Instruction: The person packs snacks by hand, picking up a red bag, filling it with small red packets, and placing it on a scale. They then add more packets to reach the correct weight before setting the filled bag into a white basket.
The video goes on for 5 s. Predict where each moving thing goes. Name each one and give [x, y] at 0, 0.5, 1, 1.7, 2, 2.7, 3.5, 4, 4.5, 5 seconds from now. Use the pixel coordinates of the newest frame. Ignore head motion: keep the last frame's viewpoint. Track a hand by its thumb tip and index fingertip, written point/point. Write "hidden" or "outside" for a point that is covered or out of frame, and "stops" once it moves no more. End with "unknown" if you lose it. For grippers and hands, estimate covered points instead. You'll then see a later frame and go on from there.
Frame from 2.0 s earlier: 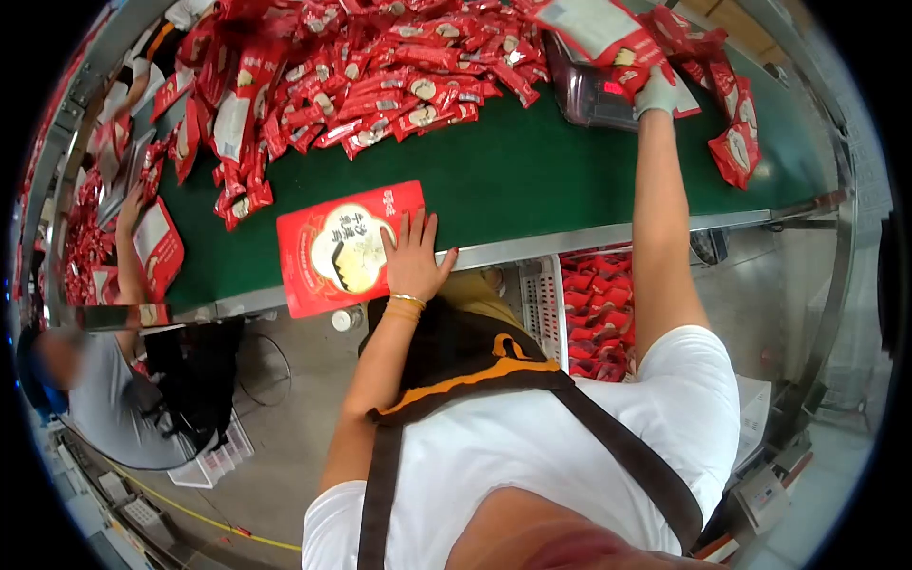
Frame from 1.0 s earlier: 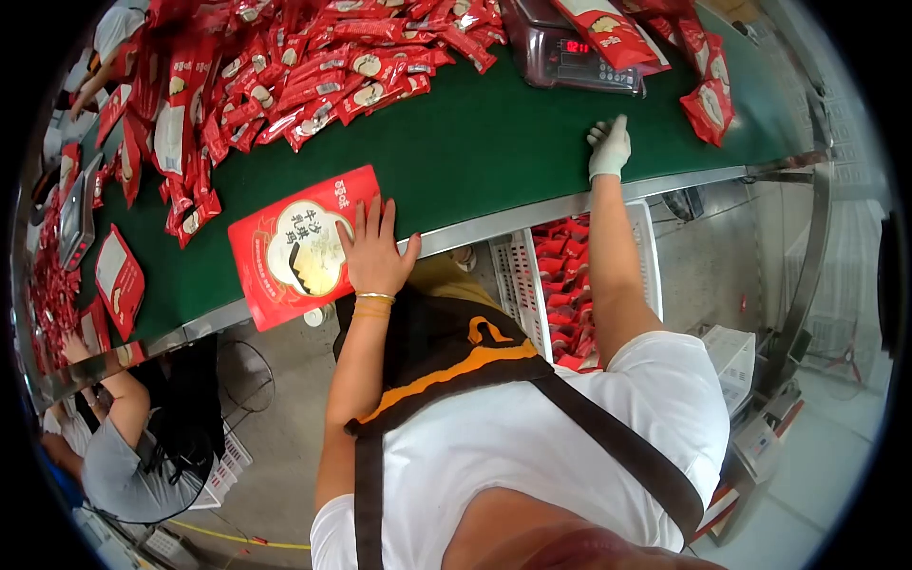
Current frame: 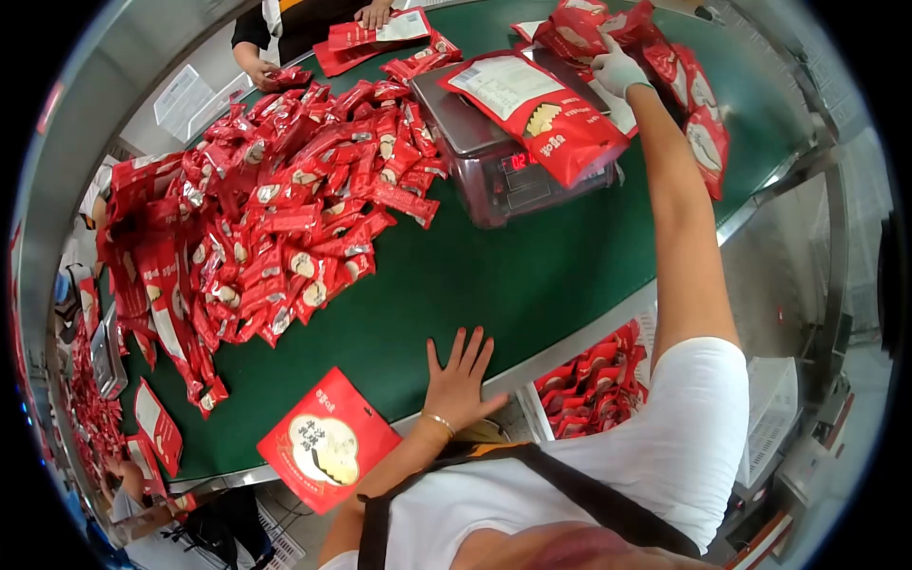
red snack bag with white label: [539, 114] [539, 114] [539, 114] [563, 130] [685, 386] [594, 376] hidden hidden hidden hidden
red snack bag with flower-shaped emblem: [326, 440] [326, 440] [326, 440] [326, 440] [326, 440] [330, 443] [304, 421] [298, 418] [289, 410] [285, 410]
red snack bag with white label and barcode: [584, 28] [616, 42] [668, 128] [672, 137] stops
small red snack packet: hidden hidden hidden hidden hidden hidden hidden hidden [336, 322] [382, 356]
small red snack packet: hidden hidden hidden hidden hidden hidden hidden hidden [286, 310] [378, 325]
left hand: [504, 392]/[489, 338] [503, 391]/[487, 338] [504, 390]/[483, 337] [496, 393]/[481, 342] [500, 384]/[485, 337] [385, 462]/[358, 440] [345, 463]/[325, 440] [358, 442]/[342, 420] [344, 438]/[331, 418] [330, 412]/[316, 406]
right hand: [595, 65]/[593, 61] [673, 21]/[672, 27] [674, 99]/[692, 94] [593, 112]/[606, 104] [744, 357]/[745, 336] [602, 365]/[604, 364] [522, 408]/[516, 394] [279, 345]/[252, 304] [305, 328]/[273, 292] [396, 337]/[372, 302]

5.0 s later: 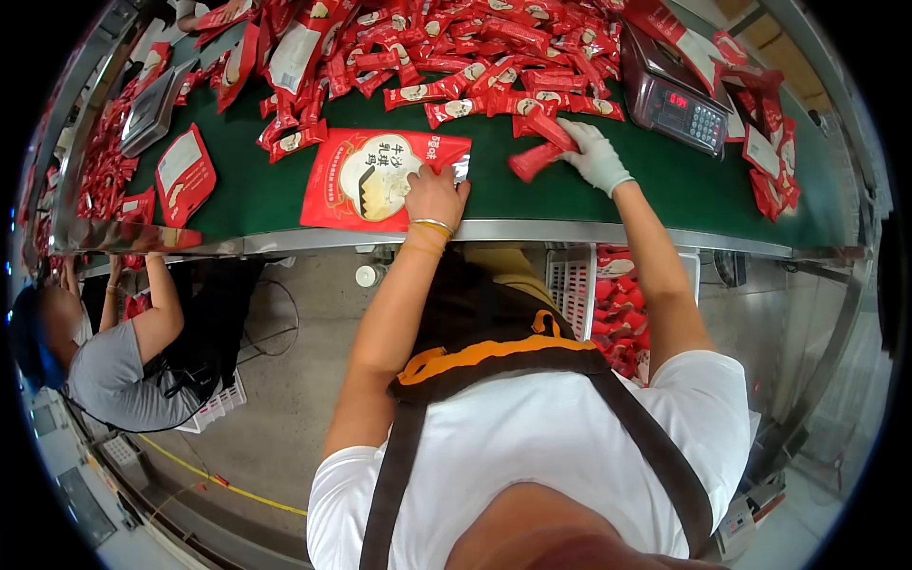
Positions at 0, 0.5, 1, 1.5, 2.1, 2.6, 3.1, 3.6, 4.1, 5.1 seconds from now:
red snack bag with flower-shaped emblem: [385, 180] [386, 178] [386, 176] [383, 173] [452, 198] [443, 186] [436, 188] stops
small red snack packet: [534, 160] [539, 176] [539, 176] [472, 187] hidden hidden hidden hidden hidden hidden
small red snack packet: [551, 131] [520, 143] [559, 146] [479, 173] hidden hidden hidden hidden hidden hidden
small bunch of red snack packets: hidden [544, 128] [544, 128] [544, 128] [544, 128] [544, 128] [544, 128] [517, 103] [562, 187] hidden
pair of red snack packets: [596, 107] [596, 107] [596, 107] [596, 107] [596, 107] [596, 107] [596, 107] [596, 107] [596, 107] [566, 102]
left hand: [461, 183]/[447, 172] [447, 191]/[443, 172] [446, 190]/[432, 177] [437, 184]/[432, 184] [489, 164]/[486, 153] [420, 135]/[418, 136] [427, 167]/[414, 133] unknown
right hand: [560, 148]/[558, 111] [546, 135]/[532, 116] [562, 164]/[572, 139] [507, 200]/[495, 167] [469, 193]/[455, 172] [463, 200]/[453, 186] [488, 187]/[485, 179] [532, 117]/[525, 94] [576, 204]/[574, 162] [580, 115]/[579, 93]

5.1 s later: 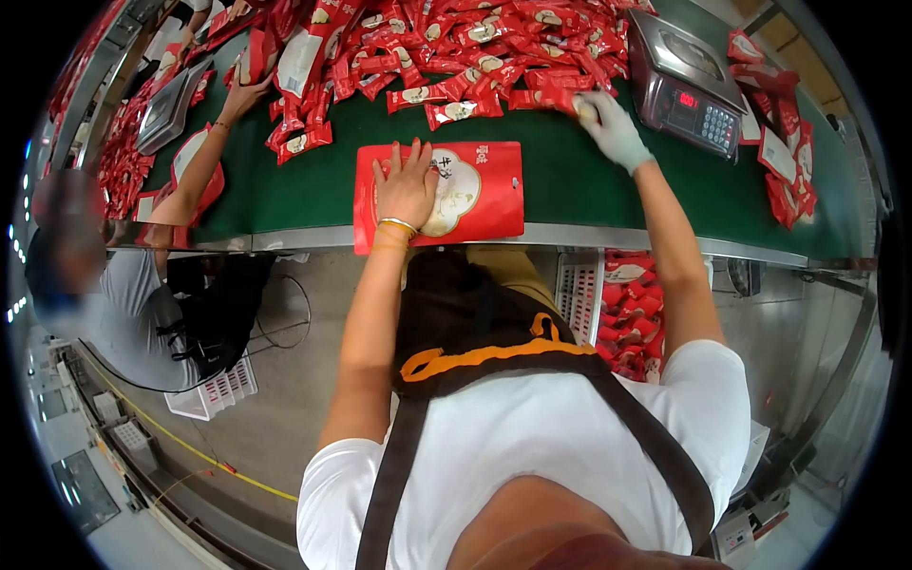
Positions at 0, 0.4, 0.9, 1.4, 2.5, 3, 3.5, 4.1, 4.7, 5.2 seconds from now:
red snack bag with flower-shaped emblem: [439, 192] [438, 193] [437, 192] [432, 192] [426, 196] [431, 193] [515, 149] [717, 84] stops
pair of red snack packets: [567, 103] [544, 116] hidden hidden hidden hidden hidden hidden hidden hidden
left hand: [433, 167]/[425, 140] [430, 167]/[423, 140] [431, 167]/[425, 136] [431, 167]/[422, 139] [440, 165]/[428, 135] [467, 146]/[463, 139] [536, 132]/[537, 113] [510, 209]/[494, 177] [507, 208]/[494, 181] [502, 206]/[495, 181]
right hand: [582, 115]/[581, 93] [563, 128]/[550, 98] [472, 190]/[458, 169] [497, 105]/[498, 108] [463, 195]/[448, 186] [469, 184]/[456, 177] [552, 140]/[551, 118] [744, 131]/[715, 115] [684, 179]/[675, 179] [719, 114]/[728, 105]

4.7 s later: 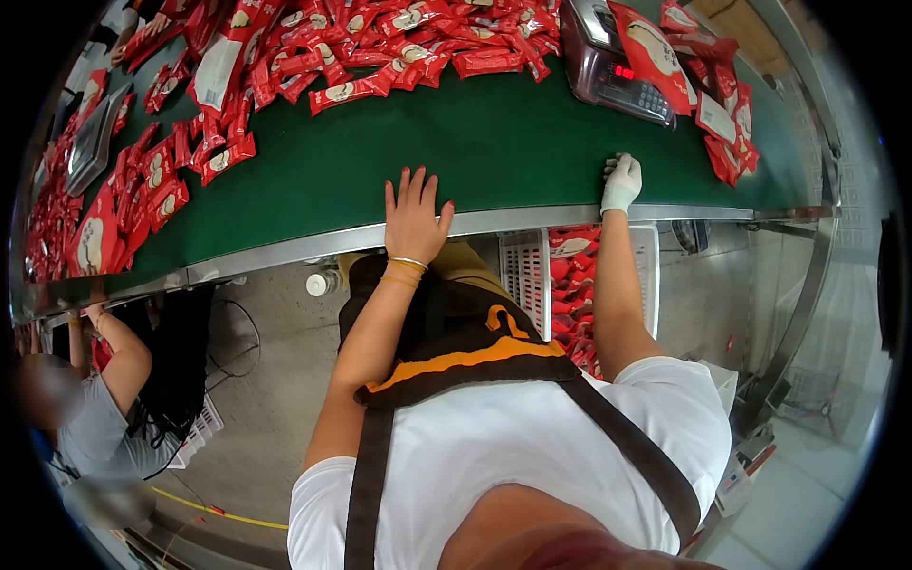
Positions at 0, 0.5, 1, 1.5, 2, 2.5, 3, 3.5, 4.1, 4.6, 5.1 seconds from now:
red snack bag with flower-shaped emblem: [653, 57] [652, 62] [676, 279] [589, 240] hidden hidden hidden hidden hidden hidden hidden
left hand: [447, 200]/[431, 174] [442, 199]/[431, 174] [448, 200]/[438, 175] [447, 201]/[437, 174] [443, 202]/[433, 172] [617, 323]/[626, 321] [638, 328]/[644, 331] [641, 331]/[640, 329] [624, 311]/[625, 309] [42, 266]/[31, 254] [347, 208]/[318, 182]
right hand: [626, 150]/[616, 151] [656, 84]/[665, 75] [693, 280]/[690, 272] [579, 228]/[565, 234] [604, 265]/[591, 261] [624, 184]/[647, 205] [627, 187]/[649, 204] [624, 185]/[647, 202] [629, 188]/[648, 205] [626, 186]/[646, 201] [601, 180]/[618, 175]

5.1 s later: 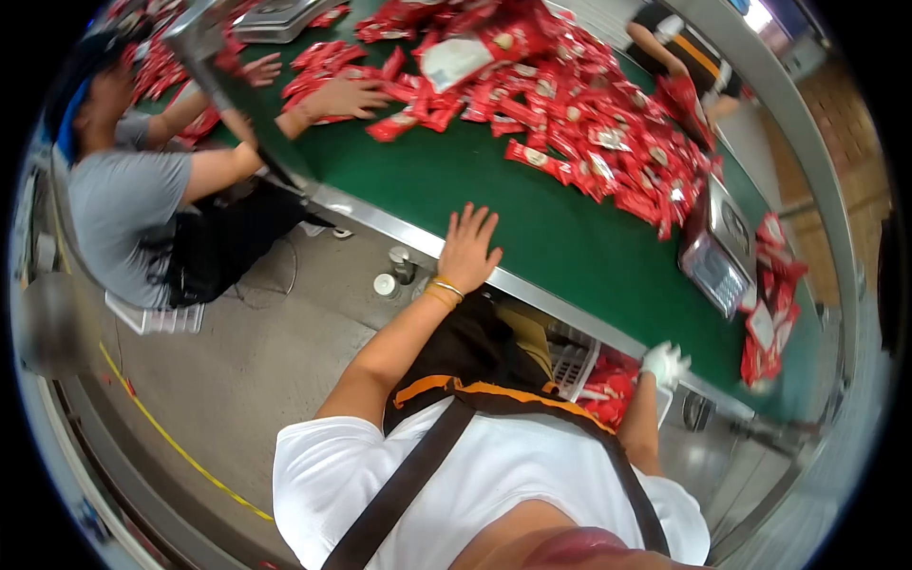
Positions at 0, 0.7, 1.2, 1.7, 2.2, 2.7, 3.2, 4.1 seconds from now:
heap of red snack packets: [606, 142] [606, 142] [589, 141] [554, 191] [553, 198] [550, 209] [548, 202] [556, 175]
left hand: [493, 243]/[485, 209] [491, 235]/[483, 213] [493, 239]/[487, 215] [492, 239]/[488, 212] [526, 254]/[534, 212] [528, 263]/[546, 219] [517, 209]/[501, 158] [609, 335]/[630, 298]
right hand: [663, 326]/[675, 329] [550, 161]/[563, 143] [602, 100]/[624, 94] [545, 175]/[555, 148] [637, 135]/[651, 132] [576, 158]/[589, 140] [601, 281]/[645, 254] [688, 297]/[693, 293]

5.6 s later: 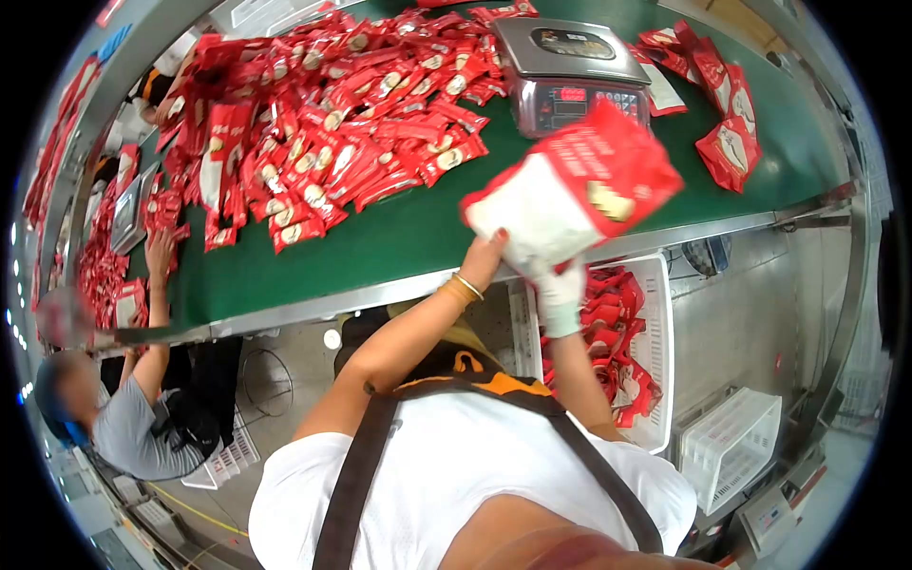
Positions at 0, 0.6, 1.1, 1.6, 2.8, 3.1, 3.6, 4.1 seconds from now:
red snack bag with white label and barcode: [573, 192] [289, 78] [307, 50] [327, 49] [321, 279] [299, 286] [309, 281] [289, 293]
small red snack packet: hidden hidden hidden hidden [389, 187] [389, 187] [373, 190] [410, 235]
small red snack packet: [453, 158] [453, 158] [453, 158] [453, 158] [453, 158] [446, 163] [388, 171] [401, 192]
left hand: [506, 231]/[507, 212] [242, 66]/[234, 75] [244, 13]/[234, 17] [255, 42]/[234, 44] [286, 279]/[254, 270] [339, 297]/[330, 267] [376, 264]/[369, 264] [343, 283]/[343, 284]
right hand: [537, 250]/[564, 226] [418, 299]/[417, 283] [477, 294]/[476, 283] [467, 292]/[465, 282] [467, 168]/[496, 152] [452, 165]/[439, 142] [378, 198]/[359, 168] [409, 220]/[400, 189]

